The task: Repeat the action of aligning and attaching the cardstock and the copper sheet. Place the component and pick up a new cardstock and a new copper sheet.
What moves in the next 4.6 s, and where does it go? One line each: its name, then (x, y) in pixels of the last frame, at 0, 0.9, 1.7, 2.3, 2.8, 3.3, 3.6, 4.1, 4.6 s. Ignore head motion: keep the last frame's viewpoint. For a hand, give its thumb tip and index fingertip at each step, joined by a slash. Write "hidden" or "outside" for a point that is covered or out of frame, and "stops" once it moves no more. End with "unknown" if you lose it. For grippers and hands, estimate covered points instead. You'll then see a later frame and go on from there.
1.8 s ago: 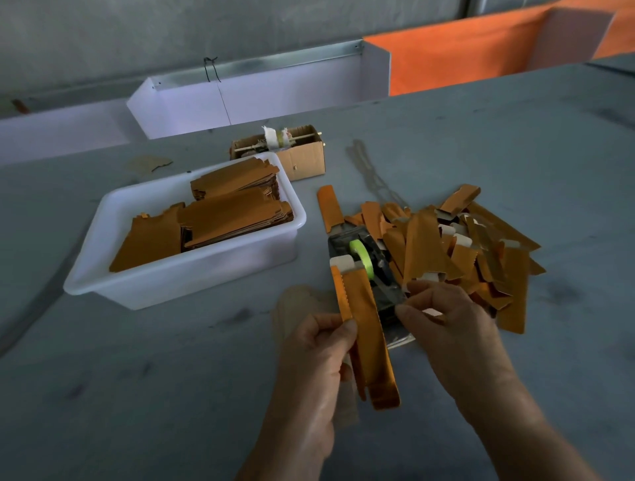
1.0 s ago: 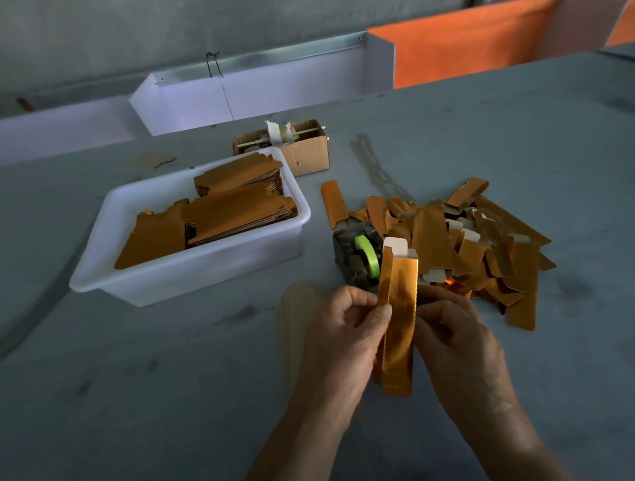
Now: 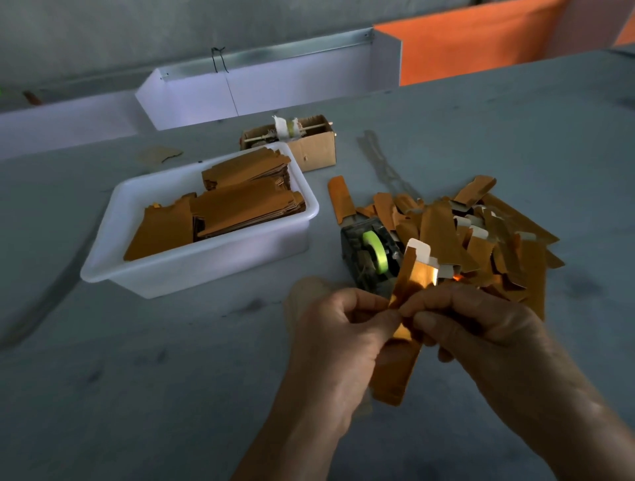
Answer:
copper cardstock box sleeve: (405, 322) (416, 309) (490, 273) stops
copper cardstock box sleeve: hidden (311, 309) (311, 309) (322, 341) (332, 336) (342, 324) (355, 332) (363, 317) (375, 337)
left hand: (403, 310)/(405, 308) (397, 315)/(410, 327) (317, 318)/(292, 335) (298, 330)/(288, 343) (300, 314)/(308, 329) (356, 325)/(344, 303) (361, 324)/(355, 312) (376, 313)/(373, 320) (368, 311)/(377, 321)
right hand: (410, 323)/(395, 314) (395, 319)/(419, 293) (495, 229)/(502, 231) (355, 358)/(348, 366) (350, 346)/(360, 316) (362, 341)/(362, 345) (362, 339)/(377, 330) (387, 325)/(374, 323) (368, 314)/(382, 303)

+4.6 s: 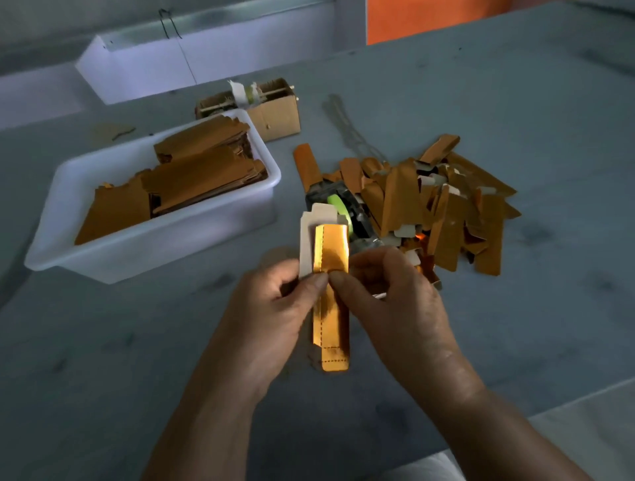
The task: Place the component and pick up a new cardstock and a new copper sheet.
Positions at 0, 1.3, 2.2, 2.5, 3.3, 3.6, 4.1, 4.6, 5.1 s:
copper cardstock box sleeve: (327, 290) (375, 289) (329, 283) (360, 267) (360, 267) (372, 264) (374, 263) (373, 262) (374, 283)
left hand: (330, 271)/(340, 280) (374, 364)/(362, 315) (321, 280)/(327, 288) (348, 264)/(354, 267) (350, 263)/(356, 266) (361, 258)/(363, 260) (364, 251)/(368, 255) (370, 255)/(369, 259) (377, 277)/(376, 275)
right hand: (330, 274)/(345, 262) (353, 270)/(350, 280) (382, 240)/(379, 249) (361, 244)/(366, 255) (376, 256)/(380, 265) (375, 263)/(379, 272) (383, 261)/(389, 268) (407, 266)/(395, 265) (375, 273)/(378, 228)

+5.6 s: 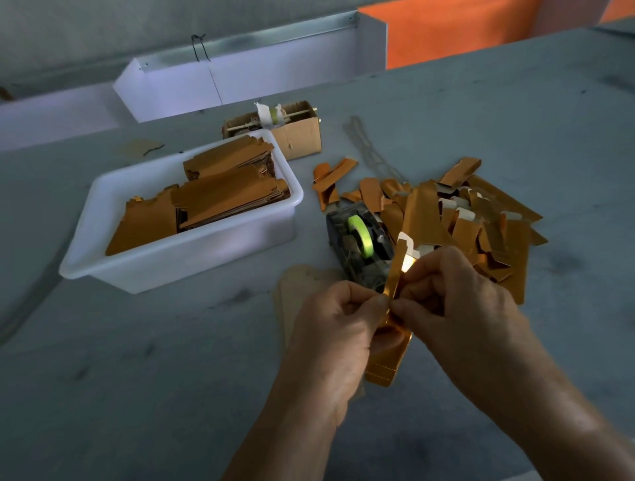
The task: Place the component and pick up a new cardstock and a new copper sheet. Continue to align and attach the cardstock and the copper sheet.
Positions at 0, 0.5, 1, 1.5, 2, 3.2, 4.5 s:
copper cardstock box sleeve: (396, 309) (388, 284) (381, 284) (436, 239) hidden (437, 237) (437, 237)
copper cardstock box sleeve: (295, 293) (295, 293) (295, 293) (295, 293) (296, 321) (338, 305) (381, 307)
left hand: (383, 294)/(393, 303) (369, 287)/(379, 298) (367, 274)/(379, 285) (327, 306)/(285, 290) (277, 295)/(274, 306) (362, 301)/(362, 300) (360, 357)/(362, 320)
right hand: (386, 297)/(404, 276) (368, 283)/(414, 258) (371, 278)/(377, 264) (449, 233)/(450, 225) (430, 237)/(429, 218) (357, 311)/(362, 301) (367, 303)/(359, 294)

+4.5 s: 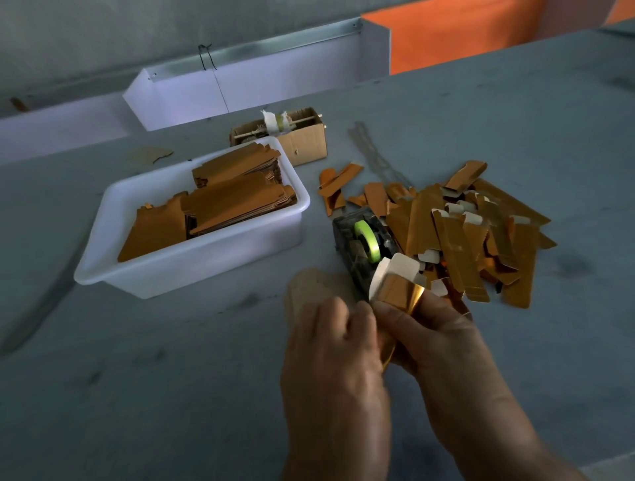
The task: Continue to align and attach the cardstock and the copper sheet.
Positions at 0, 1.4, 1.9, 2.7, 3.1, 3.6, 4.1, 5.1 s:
copper cardstock box sleeve: (390, 312) (360, 307) (372, 294) (395, 292) (396, 288) (401, 299) (401, 312) (393, 293)
left hand: (368, 362)/(370, 325) (351, 306)/(354, 309) (364, 295)/(374, 291) (387, 287)/(390, 289) (387, 282)/(389, 282) (397, 295)/(400, 292) (404, 306)/(411, 306) (376, 292)/(390, 296)
right hand: (375, 308)/(367, 299) (392, 274)/(393, 282) (408, 270)/(394, 276) (397, 296)/(398, 302) (421, 291)/(418, 295) (408, 300)/(396, 297) (394, 309)/(407, 246) (384, 285)/(435, 243)

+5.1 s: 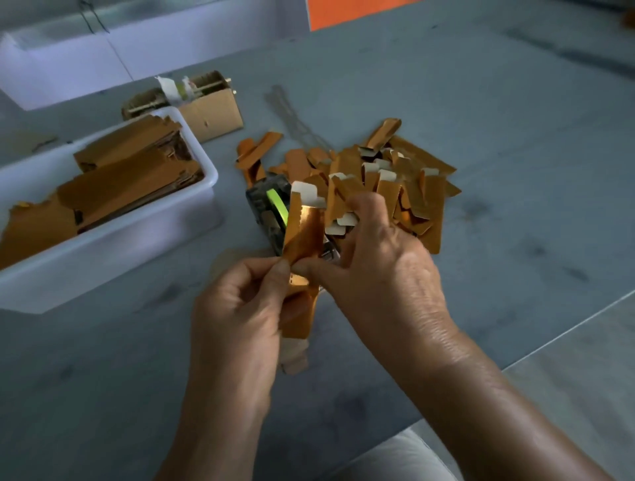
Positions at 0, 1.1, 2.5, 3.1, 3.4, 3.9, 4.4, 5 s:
copper cardstock box sleeve: (302, 260) (352, 218) stops
copper cardstock box sleeve: hidden (251, 310) (250, 305) (229, 305) (252, 336) (251, 333) (263, 313) (178, 294)
left hand: (285, 262)/(299, 264) (241, 309)/(222, 315) (279, 297)/(273, 286) (267, 293)/(276, 318) (285, 320)/(300, 320) (271, 313)/(265, 316) (275, 348)/(283, 316) (202, 289)/(212, 291)
right hand: (291, 254)/(337, 203) (306, 248)/(295, 235) (283, 307)/(299, 290) (263, 314)/(264, 301) (281, 311)/(272, 303) (279, 307)/(269, 300) (266, 301)/(265, 307) (327, 217)/(320, 225)

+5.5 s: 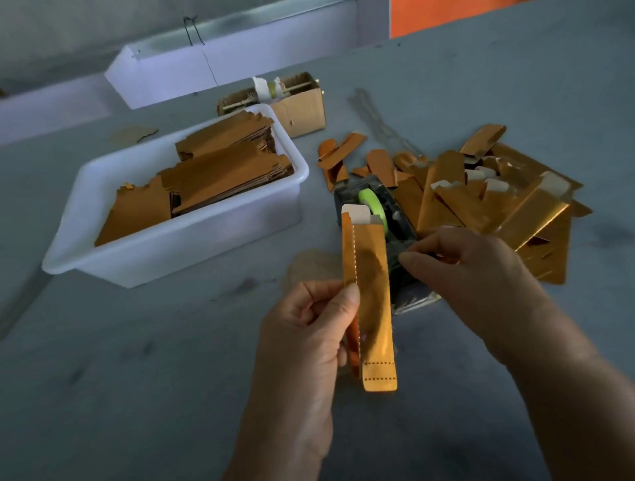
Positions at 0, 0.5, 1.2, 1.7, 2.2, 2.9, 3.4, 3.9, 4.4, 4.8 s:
copper cardstock box sleeve: (369, 298) (369, 297) (417, 277) (419, 273) (412, 298) (411, 285) (409, 287) (454, 222) hidden hidden
copper cardstock box sleeve: (313, 270) (313, 270) (313, 270) (313, 270) (313, 270) (313, 270) (313, 270) (345, 317) (320, 319) (353, 310)
left hand: (353, 289)/(361, 299) (357, 289)/(362, 297) (404, 260)/(405, 269) (408, 264)/(410, 272) (410, 287)/(415, 291) (390, 284)/(407, 296) (391, 278)/(404, 288) (328, 304)/(301, 307) (286, 299)/(294, 311) (324, 291)/(325, 309)
right hand: (398, 250)/(403, 262) (418, 257)/(423, 271) (415, 279)/(415, 283) (468, 266)/(456, 261) (422, 309)/(401, 241) (388, 295)/(420, 273) (398, 293)/(401, 273) (468, 207)/(469, 205) (433, 239)/(424, 228) (396, 262)/(396, 244)

